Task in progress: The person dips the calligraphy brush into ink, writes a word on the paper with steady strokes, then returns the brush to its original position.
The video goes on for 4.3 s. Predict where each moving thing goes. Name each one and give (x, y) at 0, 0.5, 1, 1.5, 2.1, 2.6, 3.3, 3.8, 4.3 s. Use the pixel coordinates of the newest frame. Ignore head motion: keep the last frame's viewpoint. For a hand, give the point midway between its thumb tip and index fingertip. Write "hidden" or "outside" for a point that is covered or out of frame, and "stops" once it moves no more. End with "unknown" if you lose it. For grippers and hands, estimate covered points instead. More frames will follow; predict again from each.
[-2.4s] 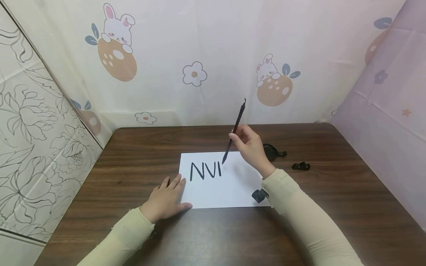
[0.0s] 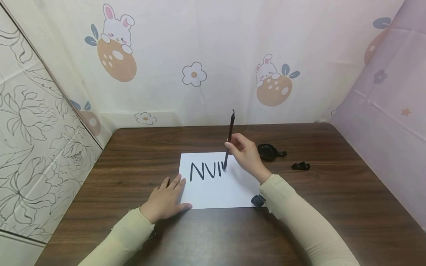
dark calligraphy brush: (229, 141) (229, 143) (229, 142) (234, 132) (235, 133) (236, 135) (234, 138) (231, 141) (226, 145)
right hand: (233, 144) (233, 145) (233, 144) (237, 136) (239, 136) (239, 138) (238, 140) (235, 143) (230, 147)

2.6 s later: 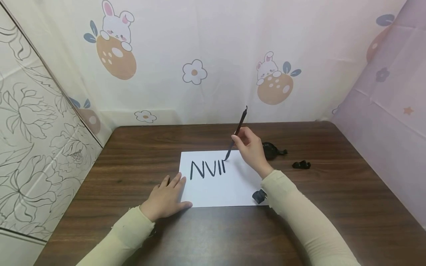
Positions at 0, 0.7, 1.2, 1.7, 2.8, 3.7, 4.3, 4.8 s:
dark calligraphy brush: (236, 134) (235, 137) (231, 140) (226, 144) (230, 140) (245, 130) (247, 132) (245, 135)
right hand: (239, 136) (239, 139) (235, 142) (230, 146) (234, 142) (249, 133) (250, 135) (248, 137)

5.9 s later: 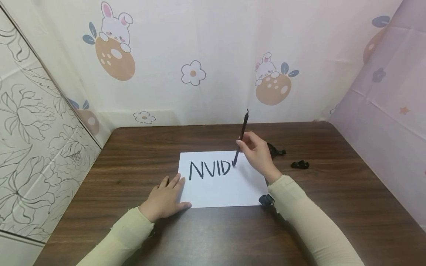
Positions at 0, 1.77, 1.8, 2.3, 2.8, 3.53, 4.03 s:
dark calligraphy brush: (241, 138) (247, 137) (247, 136) (252, 132) (249, 135) (246, 137) (245, 139)
right hand: (244, 141) (250, 139) (250, 139) (254, 134) (252, 137) (250, 139) (249, 142)

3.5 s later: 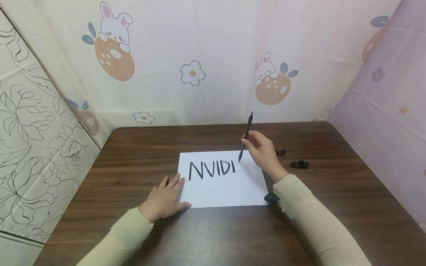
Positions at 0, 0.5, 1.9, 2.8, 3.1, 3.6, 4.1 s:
dark calligraphy brush: (246, 137) (245, 139) (245, 145) (256, 134) (256, 135) (257, 137) (257, 139)
right hand: (249, 139) (248, 141) (248, 148) (260, 136) (259, 138) (260, 140) (260, 142)

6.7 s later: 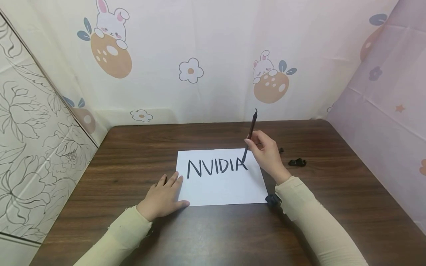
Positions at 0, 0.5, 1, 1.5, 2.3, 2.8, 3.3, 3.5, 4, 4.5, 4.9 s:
dark calligraphy brush: (250, 137) (249, 138) (255, 136) (264, 130) (284, 123) (302, 120) (305, 128) (302, 133) (296, 143) (293, 148) (293, 151)
right hand: (253, 140) (254, 140) (259, 138) (268, 131) (290, 119) (308, 113) (312, 116) (310, 121) (303, 132) (299, 137) (298, 140)

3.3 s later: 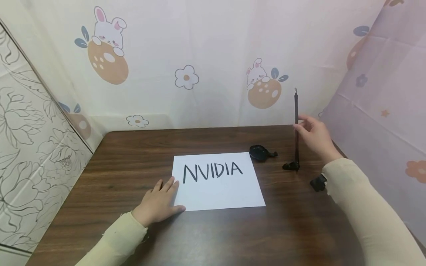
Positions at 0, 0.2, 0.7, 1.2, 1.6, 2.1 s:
dark calligraphy brush: (297, 132) (295, 137) (289, 147) (287, 151) (286, 154) (285, 158)
right hand: (303, 121) (301, 125) (295, 136) (292, 141) (291, 144) (290, 147)

